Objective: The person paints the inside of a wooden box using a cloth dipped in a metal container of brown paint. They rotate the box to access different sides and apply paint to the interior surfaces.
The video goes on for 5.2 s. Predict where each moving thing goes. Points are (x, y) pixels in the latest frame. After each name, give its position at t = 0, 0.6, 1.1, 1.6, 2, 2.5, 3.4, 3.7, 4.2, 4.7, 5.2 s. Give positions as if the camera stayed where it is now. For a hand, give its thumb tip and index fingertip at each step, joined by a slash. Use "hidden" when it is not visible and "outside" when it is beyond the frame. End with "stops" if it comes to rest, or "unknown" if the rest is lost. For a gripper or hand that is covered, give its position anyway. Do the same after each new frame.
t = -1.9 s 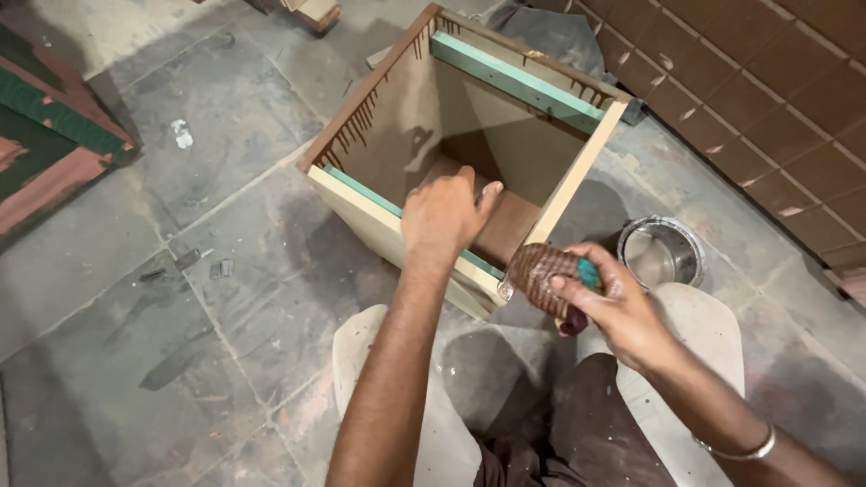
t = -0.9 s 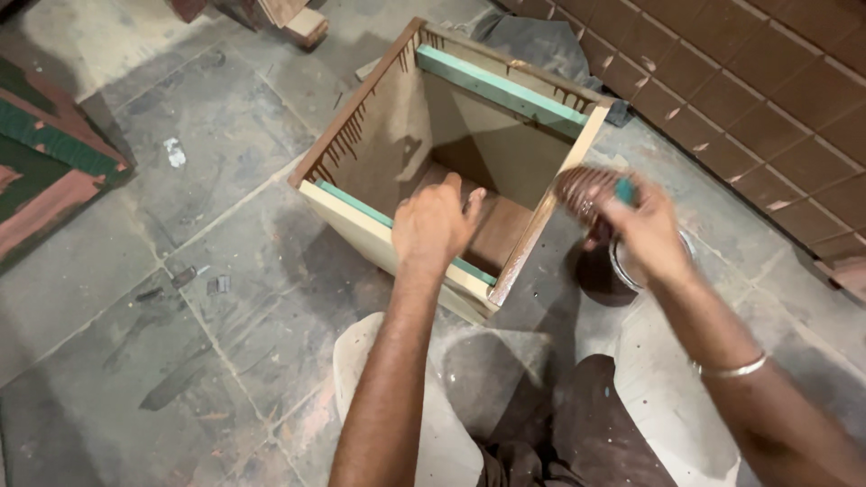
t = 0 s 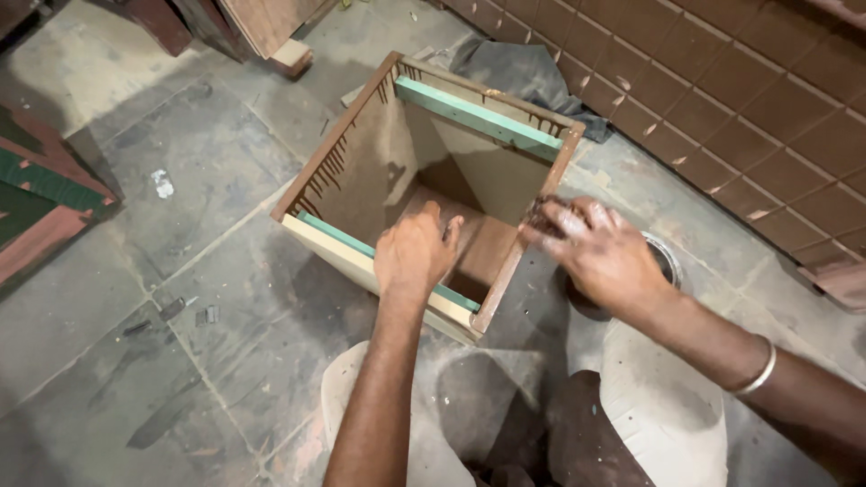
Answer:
open wooden box with green rails: (432, 196) (432, 196) (432, 196) (414, 204) (427, 199) (434, 200) (422, 204) stops
paint-soaked cloth wad: (548, 221) (613, 131) (615, 281) (670, 301) (695, 320) (661, 264) (533, 294) (583, 193) (592, 170) (613, 144) (521, 199)
left hand: (458, 220)/(434, 223) (453, 219)/(432, 219) (422, 268)/(414, 234) (417, 324)/(387, 278) (526, 266)/(474, 271) (518, 191)/(489, 195) (466, 227)/(436, 225) (469, 230)/(438, 230) (471, 229)/(440, 225) (465, 226)/(437, 221) (424, 215)/(416, 191)
right hand: (578, 238)/(533, 214) (625, 161)/(605, 124) (609, 287)/(610, 277) (689, 293)/(670, 287) (714, 311)/(700, 303) (684, 275)/(661, 238) (537, 296)/(529, 266) (580, 185)/(586, 175) (586, 163)/(589, 153) (607, 132)/(613, 123) (523, 214)/(506, 197)

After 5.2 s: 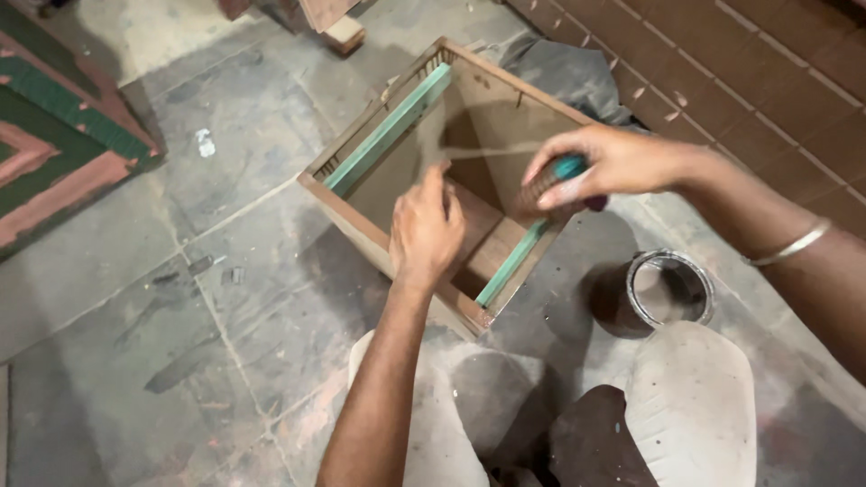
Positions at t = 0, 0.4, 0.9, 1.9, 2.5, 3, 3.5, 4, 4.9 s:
paint-soaked cloth wad: (556, 187) (508, 246) (470, 270) (561, 130) (569, 127) (516, 217) (653, 280) (674, 309) (415, 178)
left hand: (453, 190)/(448, 165) (401, 172)/(395, 147) (423, 177)/(422, 160) (469, 199)/(441, 215) (463, 194)/(440, 210) (438, 179)/(431, 197) (457, 180)/(432, 193) (473, 182)/(452, 187) (331, 138)/(320, 116)
right hand: (556, 202)/(539, 183) (508, 270)/(493, 268) (493, 294)/(476, 276) (570, 143)/(564, 133) (577, 153)/(573, 140) (536, 220)/(516, 218) (660, 283)/(652, 267) (681, 306)/(672, 284) (419, 171)/(407, 165)

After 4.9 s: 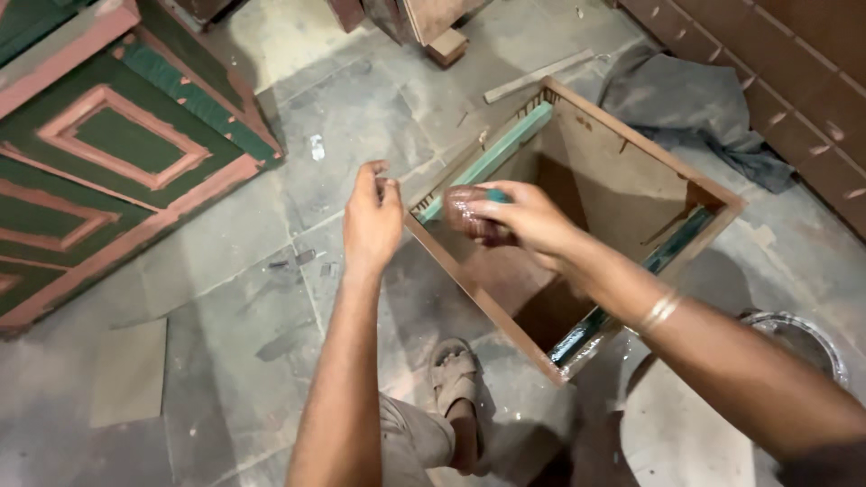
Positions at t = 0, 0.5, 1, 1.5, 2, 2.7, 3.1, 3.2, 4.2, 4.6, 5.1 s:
paint-soaked cloth wad: (475, 212) (442, 223) (442, 213) (470, 182) (502, 139) (511, 126) (499, 144) (456, 184) (408, 199) (510, 352) (716, 224)
left hand: (395, 178)/(387, 156) (397, 193)/(388, 166) (401, 188)/(395, 168) (420, 190)/(415, 169) (428, 192)/(427, 171) (425, 199)/(419, 166) (410, 187)/(411, 160) (399, 180)/(401, 155) (361, 168)/(359, 155) (365, 168)/(362, 154) (401, 194)/(352, 167)
right hand: (478, 208)/(468, 198) (445, 204)/(451, 200) (440, 211)/(449, 198) (466, 169)/(483, 164) (491, 146)/(499, 130) (506, 117)/(520, 101) (489, 148)/(501, 126) (457, 191)/(466, 167) (437, 190)/(402, 183) (550, 357)/(485, 350) (752, 268)/(701, 220)

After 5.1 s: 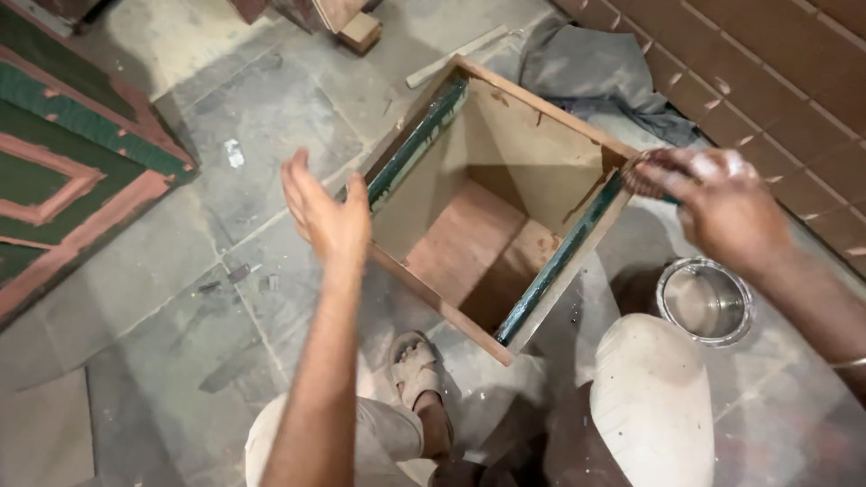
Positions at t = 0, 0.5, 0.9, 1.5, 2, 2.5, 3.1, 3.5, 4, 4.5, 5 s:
open wooden box with green rails: (490, 210) (511, 206) (454, 142) (434, 110) (440, 124) (459, 144) (455, 176) (476, 175) (490, 152) (494, 164) (485, 185)
paint-soaked cloth wad: (654, 179) (629, 299) (583, 186) (505, 195) (525, 203) (546, 251) (550, 305) (581, 346) (692, 245) (747, 265) (767, 295)
left hand: (357, 181)/(303, 158) (437, 267)/(380, 256) (376, 199)/(342, 177) (355, 167)/(314, 146) (363, 177)/(321, 155) (383, 202)/(337, 175) (389, 246)/(343, 212) (406, 250)/(364, 206) (423, 253)/(380, 216) (432, 242)/(389, 205) (427, 250)/(387, 206)
right hand: (688, 215)/(640, 176) (648, 299)/(622, 261) (595, 192)/(582, 164) (526, 201)/(507, 183) (541, 214)/(519, 198) (574, 266)/(553, 248) (573, 322)/(544, 300) (605, 353)/(577, 333) (705, 257)/(708, 235) (766, 258)/(752, 248) (797, 303)/(769, 277)

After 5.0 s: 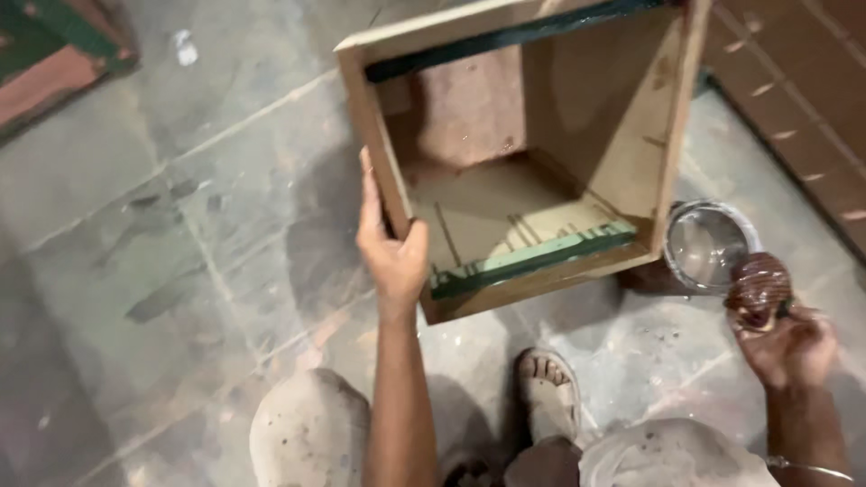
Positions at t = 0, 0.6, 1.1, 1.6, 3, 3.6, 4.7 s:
open wooden box with green rails: (521, 152) (516, 143) (509, 139) (506, 142) (489, 136) (491, 139) (475, 153)
paint-soaked cloth wad: (758, 292) (436, 278) (449, 261) (567, 221) (417, 222) (412, 191) hidden
left hand: (412, 219)/(365, 157) (396, 216)/(348, 152) (402, 213)/(353, 150) (406, 220)/(359, 148) (395, 231)/(345, 166) (397, 242)/(346, 183) (386, 234)/(334, 168)
right hand: (788, 304)/(762, 274) (483, 284)/(447, 272) (497, 278)/(479, 269) (577, 223)/(571, 219) (421, 237)/(409, 234) (407, 188)/(404, 187) (548, 228)/(549, 227)

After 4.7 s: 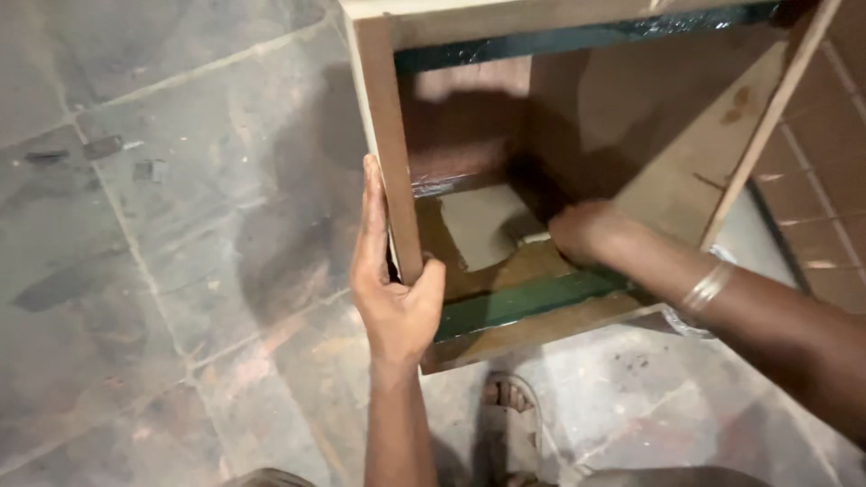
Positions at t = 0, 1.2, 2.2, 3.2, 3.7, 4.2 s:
paint-soaked cloth wad: hidden hidden (462, 270) (469, 307) (504, 301) (516, 331)
left hand: (420, 251)/(365, 154) (438, 265)/(384, 165) (431, 252)/(374, 159) (435, 247)/(374, 166) (443, 245)/(381, 159) (454, 247)/(394, 152)
right hand: (563, 240)/(560, 236) (483, 199)/(457, 194) (480, 281)/(463, 284) (484, 333)/(476, 294) (528, 311)/(506, 284) (550, 347)/(526, 314)

